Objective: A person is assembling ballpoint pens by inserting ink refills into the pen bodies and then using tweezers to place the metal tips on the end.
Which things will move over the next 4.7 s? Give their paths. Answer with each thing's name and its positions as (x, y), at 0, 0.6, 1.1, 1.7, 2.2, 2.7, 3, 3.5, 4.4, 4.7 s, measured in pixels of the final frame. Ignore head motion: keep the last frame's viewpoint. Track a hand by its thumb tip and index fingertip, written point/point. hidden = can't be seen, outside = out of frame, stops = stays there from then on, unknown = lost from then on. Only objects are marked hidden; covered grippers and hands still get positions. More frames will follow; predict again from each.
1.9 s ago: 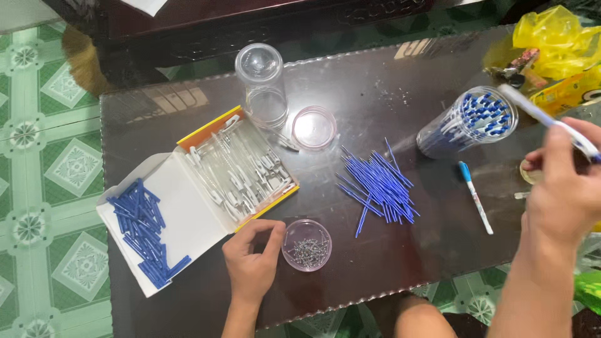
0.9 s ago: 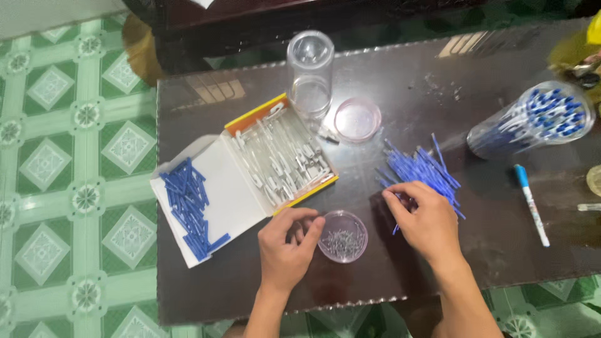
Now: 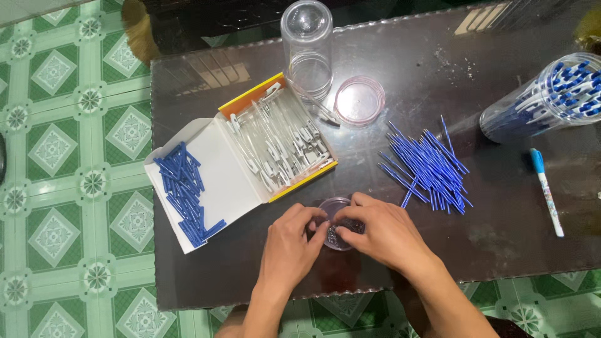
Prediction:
clear pen barrel with white clip: hidden hidden hidden hidden hidden (433, 167) (408, 175) (396, 184) (368, 210) (365, 211)
left hand: (325, 225)/(327, 220) (329, 224)/(332, 218) (329, 221)/(330, 222) (257, 198)/(249, 206) (261, 198)/(255, 202) (329, 216)/(330, 220) (327, 213)/(332, 212) (314, 205)/(320, 205) (322, 207)/(326, 207) (332, 214)/(333, 211)
right hand: (340, 232)/(335, 224) (338, 216)/(335, 218) (337, 215)/(336, 215) (267, 145)/(277, 134) (271, 132)/(275, 127) (426, 191)/(424, 186) (399, 182)/(401, 179) (385, 194)/(386, 198) (339, 223)/(341, 221) (337, 222)/(341, 211)

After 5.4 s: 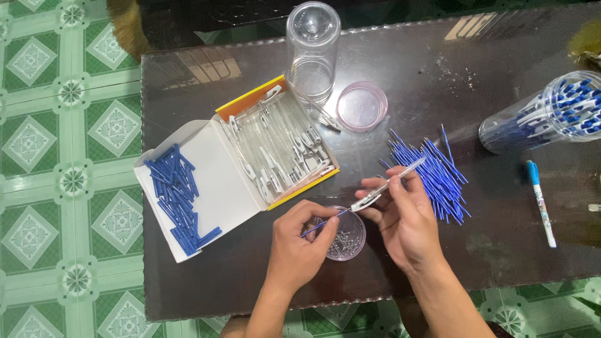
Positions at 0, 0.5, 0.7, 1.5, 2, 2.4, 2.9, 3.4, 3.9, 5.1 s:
clear pen barrel with white clip: (388, 184) (388, 184) (379, 186) (365, 192) (392, 179) (404, 172) (406, 170) (405, 169) (405, 169) (365, 175)
blue ink refill: (324, 223) (321, 223) (322, 222) (336, 209) (353, 198) (363, 189) (364, 188) (364, 188) (362, 190) (364, 177)
blue plastic pen plunger: hidden hidden hidden hidden hidden (180, 234) (326, 210) (331, 209) (331, 208) (342, 211)
left hand: (333, 219)/(337, 222) (330, 219)/(332, 223) (331, 220)/(333, 222) (329, 228)/(320, 216) (205, 204)/(194, 208) (194, 222)/(191, 222) (324, 219)/(320, 217) (324, 216)/(324, 213) (324, 216)/(322, 212) (336, 218)/(336, 214)
right hand: (393, 180)/(391, 176) (389, 183)/(387, 177) (379, 188)/(378, 179) (339, 214)/(336, 206) (361, 197)/(360, 186) (370, 188)/(372, 180) (377, 186)/(376, 177) (376, 188)/(376, 177) (373, 190)/(374, 178) (346, 203)/(344, 200)

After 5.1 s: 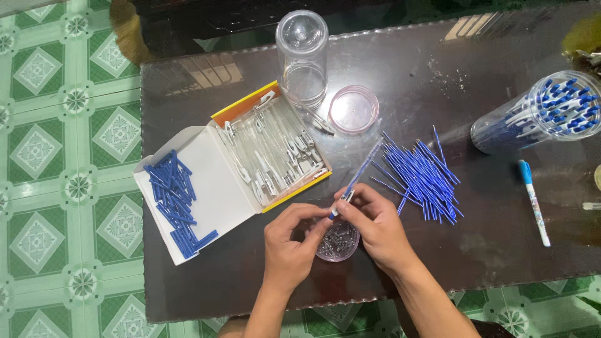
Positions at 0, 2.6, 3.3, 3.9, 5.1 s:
clear pen barrel with white clip: hidden hidden hidden (399, 174) (328, 217)
left hand: (329, 218)/(329, 214) (302, 216)/(304, 207) (326, 222)/(315, 235) (320, 216)/(321, 223) (280, 207)/(299, 208)

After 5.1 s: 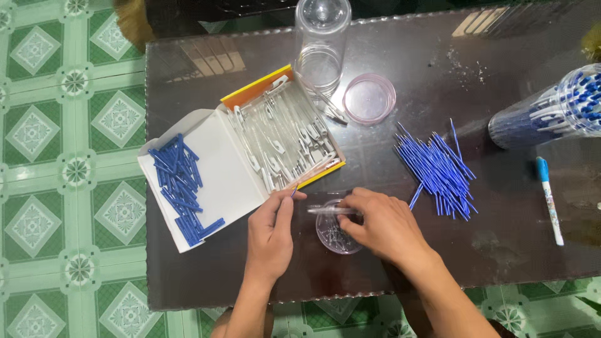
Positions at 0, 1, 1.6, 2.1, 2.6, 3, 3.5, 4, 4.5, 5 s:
clear pen barrel with white clip: (333, 210) (394, 195) (393, 192) (372, 198) (386, 171) (371, 179) (347, 193) (402, 168) (405, 168) (396, 168)
blue ink refill: (292, 193) (330, 212) (327, 212) (324, 214) (318, 213) (319, 216) (320, 207) (366, 186) (368, 187) (356, 192)
left hand: (287, 199)/(306, 200) (333, 214)/(341, 205) (330, 214)/(337, 207) (332, 215)/(332, 213) (325, 212)/(326, 213) (328, 213)/(328, 215) (317, 210)/(314, 203) (221, 208)/(225, 200) (197, 208)/(199, 201) (321, 219)/(319, 216)
right hand: (343, 221)/(344, 212) (363, 203)/(361, 202) (360, 202)/(357, 201) (348, 205)/(345, 200) (383, 175)/(379, 166) (366, 182)/(367, 176) (335, 202)/(334, 190) (391, 172)/(389, 166) (396, 170)/(395, 165) (390, 170)/(386, 164)

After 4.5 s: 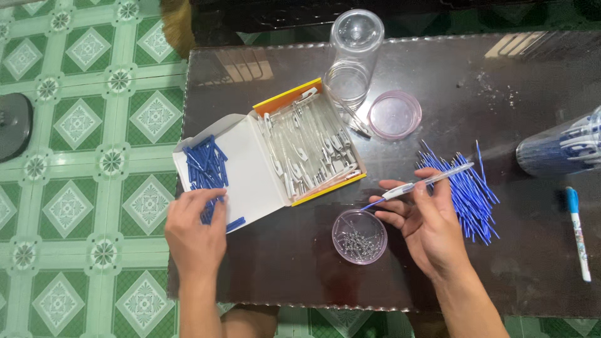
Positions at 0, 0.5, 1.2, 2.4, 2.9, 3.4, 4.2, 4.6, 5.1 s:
clear pen barrel with white clip: (427, 181) (419, 181) (408, 183) (395, 185) hidden hidden hidden hidden hidden
blue ink refill: (389, 197) (376, 201) (373, 201) (393, 187) hidden hidden hidden hidden hidden
blue plastic pen plunger: hidden (348, 217) (351, 214) (363, 219) hidden hidden hidden hidden hidden
clear pen barrel with white clip: hidden hidden hidden hidden hidden hidden hidden (353, 154) (440, 187)
left hand: (224, 202)/(226, 196) (340, 224)/(338, 220) (345, 218)/(342, 219) (361, 224)/(357, 227) (345, 218)/(346, 223) (343, 214)/(343, 222) (348, 228)/(334, 243) (349, 220)/(336, 234) (349, 218)/(349, 218)
right hand: (418, 183)/(417, 177) (413, 182)/(409, 176) (400, 190)/(396, 180) (380, 205)/(362, 191) outside outside (296, 154)/(303, 144) (350, 163)/(343, 143) (433, 193)/(439, 188)

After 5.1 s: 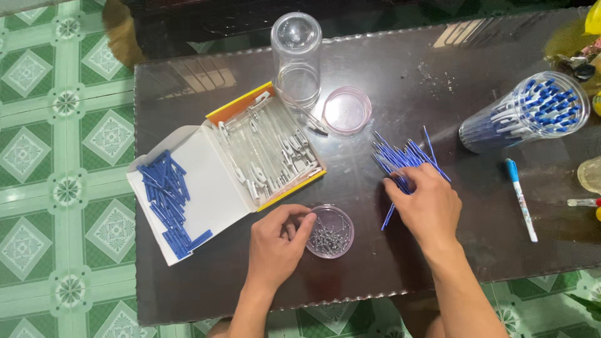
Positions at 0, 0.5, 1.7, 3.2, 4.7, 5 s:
clear pen barrel with white clip: (395, 175) (386, 170) (361, 205) (381, 183) (398, 172) (400, 171)
blue ink refill: hidden hidden (337, 198) (314, 223) (361, 188) (361, 188)
left hand: (310, 217)/(311, 216) (309, 229)/(320, 221) (300, 203)/(304, 199) (323, 220)/(323, 224) (174, 210)/(162, 212) (184, 237)/(171, 237)
right hand: (389, 181)/(395, 176) (388, 180)/(393, 179) (348, 211)/(343, 205) (383, 179)/(376, 173) (380, 181)/(382, 172) (385, 180)/(386, 170)

